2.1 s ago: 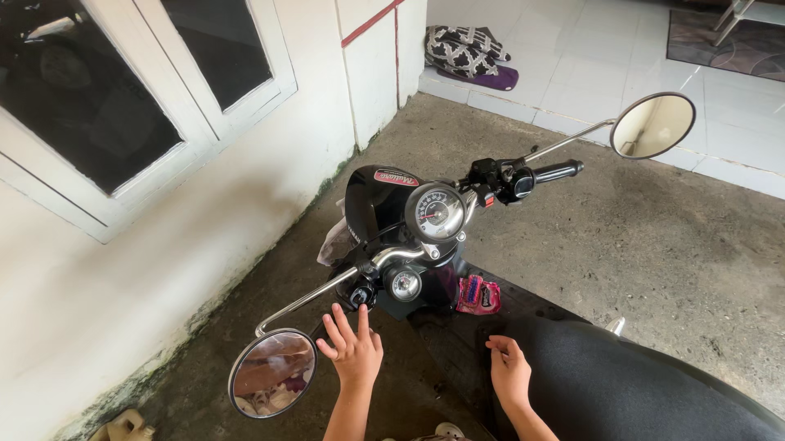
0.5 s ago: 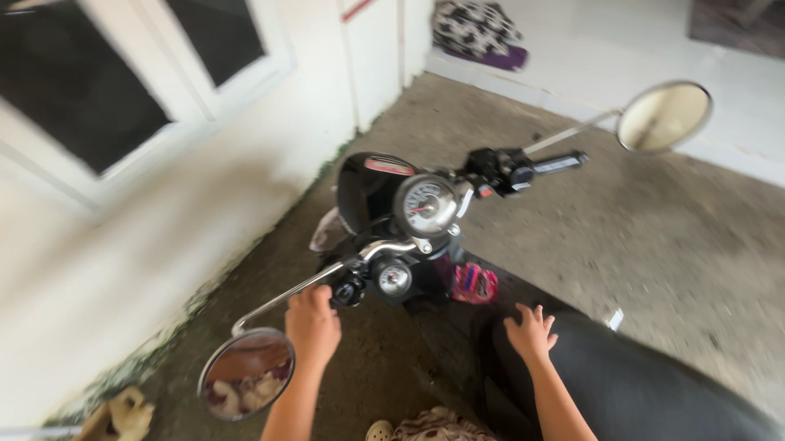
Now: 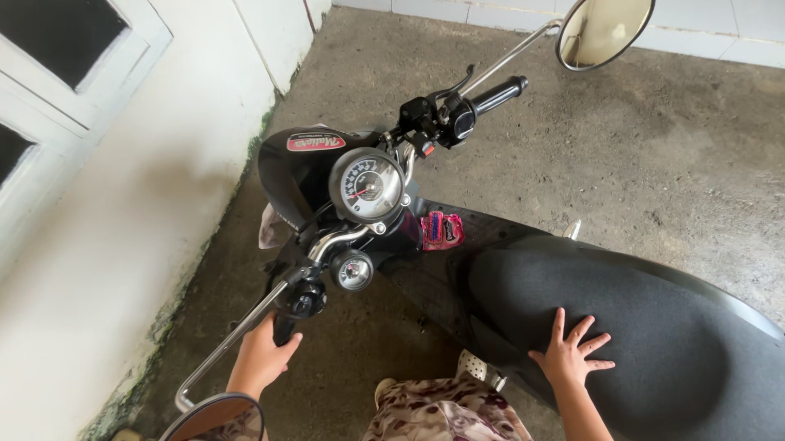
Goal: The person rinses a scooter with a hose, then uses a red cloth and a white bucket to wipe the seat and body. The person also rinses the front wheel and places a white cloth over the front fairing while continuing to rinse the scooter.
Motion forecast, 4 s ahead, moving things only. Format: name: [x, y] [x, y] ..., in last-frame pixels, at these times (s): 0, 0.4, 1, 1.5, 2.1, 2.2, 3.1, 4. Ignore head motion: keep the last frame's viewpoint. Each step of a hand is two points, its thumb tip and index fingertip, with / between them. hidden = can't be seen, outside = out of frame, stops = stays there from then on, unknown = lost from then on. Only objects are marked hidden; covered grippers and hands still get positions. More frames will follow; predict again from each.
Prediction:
black and grey scooter: [503, 282] [495, 295] [484, 318] [492, 294] [482, 347] [478, 352] [498, 342] [505, 362]
left hand: [300, 334]/[287, 315] [297, 328]/[286, 309] [302, 328]/[288, 299] [297, 343]/[284, 314] [292, 330]/[280, 299] [291, 338]/[280, 304] [292, 332]/[276, 316] [279, 330]/[267, 301]
right hand: [526, 356]/[560, 311] [527, 348]/[557, 306] [533, 348]/[564, 304] [538, 346]/[565, 301] [541, 358]/[572, 313] stops

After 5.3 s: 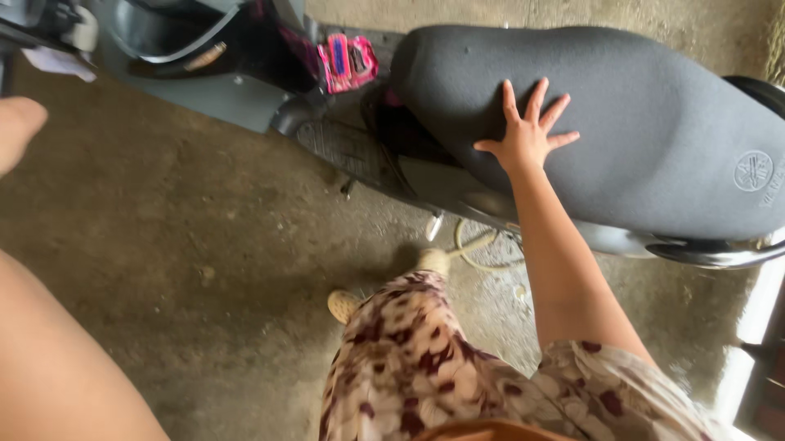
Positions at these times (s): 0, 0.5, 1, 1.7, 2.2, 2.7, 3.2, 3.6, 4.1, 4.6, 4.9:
black and grey scooter: [442, 86] [422, 82] [424, 103] [405, 104] [386, 91] [421, 94] stops
pale yellow hose: [472, 249] [472, 249] [472, 249] [472, 249] [472, 249] [472, 249] [472, 249] [472, 249] [512, 302] [551, 381] [515, 426]
right hand: [475, 147]/[505, 78] [511, 178]/[524, 109] [517, 183]/[536, 121] [517, 179]/[525, 123] [712, 201]/[737, 167] [711, 260]/[739, 226] [660, 356]/[676, 342] [610, 390]/[615, 385] [600, 383]/[596, 376] [667, 426]/[663, 413] outside/[680, 438]

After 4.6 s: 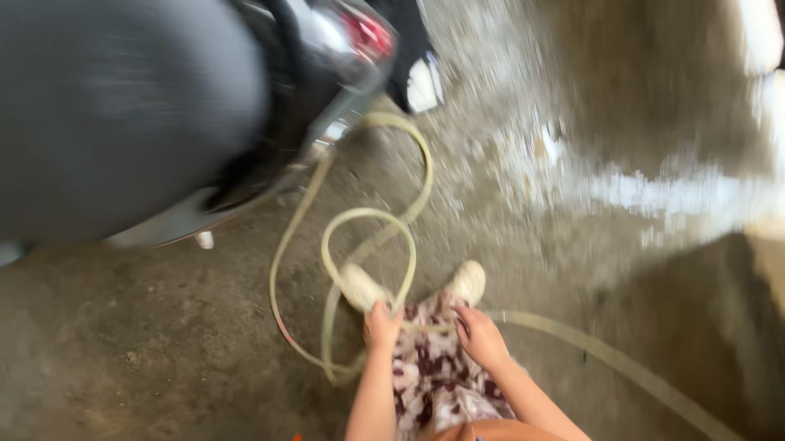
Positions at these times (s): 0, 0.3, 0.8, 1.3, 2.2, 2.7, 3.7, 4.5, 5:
black and grey scooter: [110, 123] [110, 123] [110, 123] [110, 123] [110, 123] [110, 123] [120, 147] [123, 154] [123, 157]
pale yellow hose: [386, 312] [375, 373] outside [104, 335] stops
left hand: [402, 308]/[386, 308] [378, 373]/[368, 372] [298, 423]/[284, 414] outside [63, 351]/[65, 343] outside outside outside outside
right hand: [457, 321]/[455, 308] [463, 350]/[457, 333] [365, 418]/[356, 403] outside/[243, 425] outside outside outside outside outside

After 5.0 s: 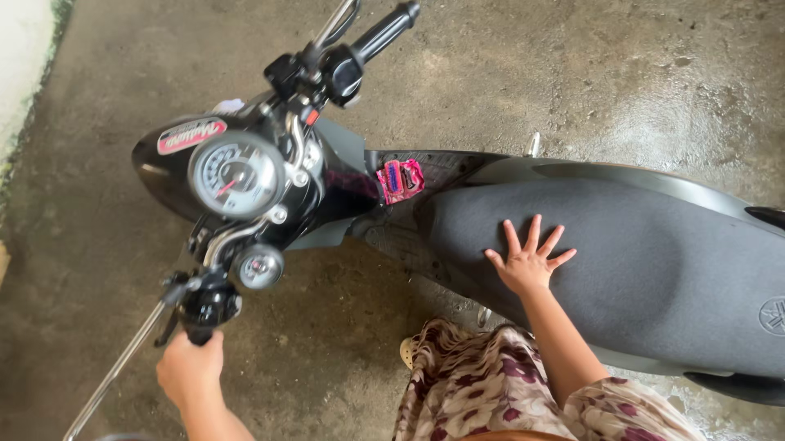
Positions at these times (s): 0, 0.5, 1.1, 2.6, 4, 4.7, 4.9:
black and grey scooter: [466, 227] [473, 223] [479, 216] [476, 212] [465, 218] [455, 209] [460, 214]
left hand: [220, 333]/[201, 338] [224, 323]/[205, 333] [226, 314]/[160, 314] [217, 314]/[191, 311] [220, 311]/[184, 318] [506, 240]/[492, 216] [504, 246]/[486, 220]
right hand: [486, 253]/[507, 223] [485, 253]/[511, 221] [483, 251]/[508, 218] [489, 285]/[511, 230] [485, 286]/[506, 233] [504, 282]/[514, 235] [684, 289]/[712, 273]

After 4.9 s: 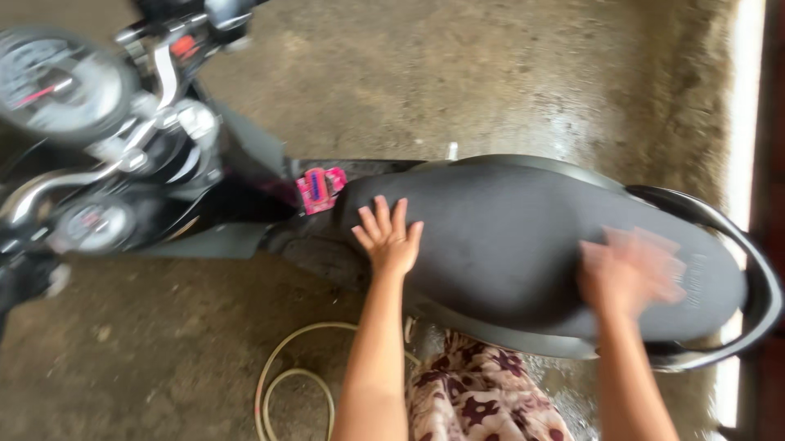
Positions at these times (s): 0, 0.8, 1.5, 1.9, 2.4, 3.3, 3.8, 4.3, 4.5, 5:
black and grey scooter: [386, 220] [442, 198] [435, 200] [425, 186] [415, 180] [407, 197] [514, 248] outside outside outside
left hand: [420, 226]/[401, 201] [414, 220]/[394, 199] [345, 199]/[326, 208] [348, 203]/[326, 210] [346, 198]/[328, 211] [357, 210]/[332, 223] [426, 217]/[397, 236] outside outside [783, 414]/[749, 397]
right hand: [589, 254]/[609, 234] [700, 338]/[710, 343] [691, 340]/[693, 354] [698, 340]/[701, 353] [705, 330]/[706, 339] [714, 318]/[714, 333] outside outside outside outside

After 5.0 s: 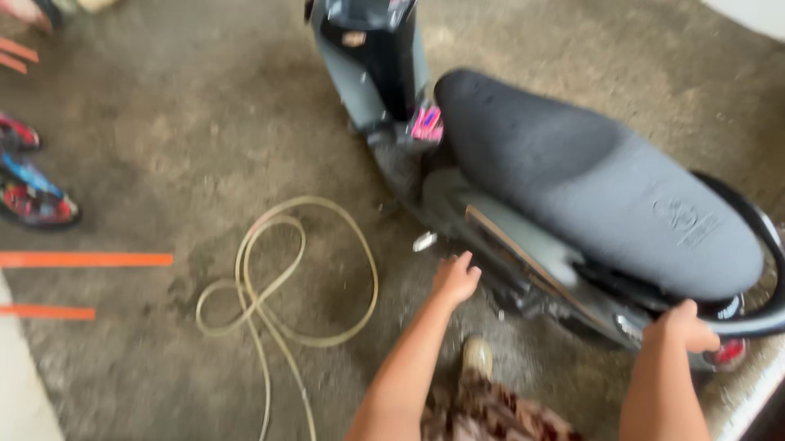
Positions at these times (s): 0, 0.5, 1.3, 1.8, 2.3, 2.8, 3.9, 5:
black and grey scooter: [478, 147] [481, 172] [406, 234] hidden hidden hidden hidden hidden
black and grey sneaker: hidden outside outside outside outside outside [95, 434] outside
left hand: [476, 266]/[467, 248] [402, 334]/[394, 329] outside outside outside outside outside outside
right hand: [688, 297]/[706, 320] [658, 299]/[637, 304] [353, 420]/[348, 422] outside outside outside outside/[126, 425] outside

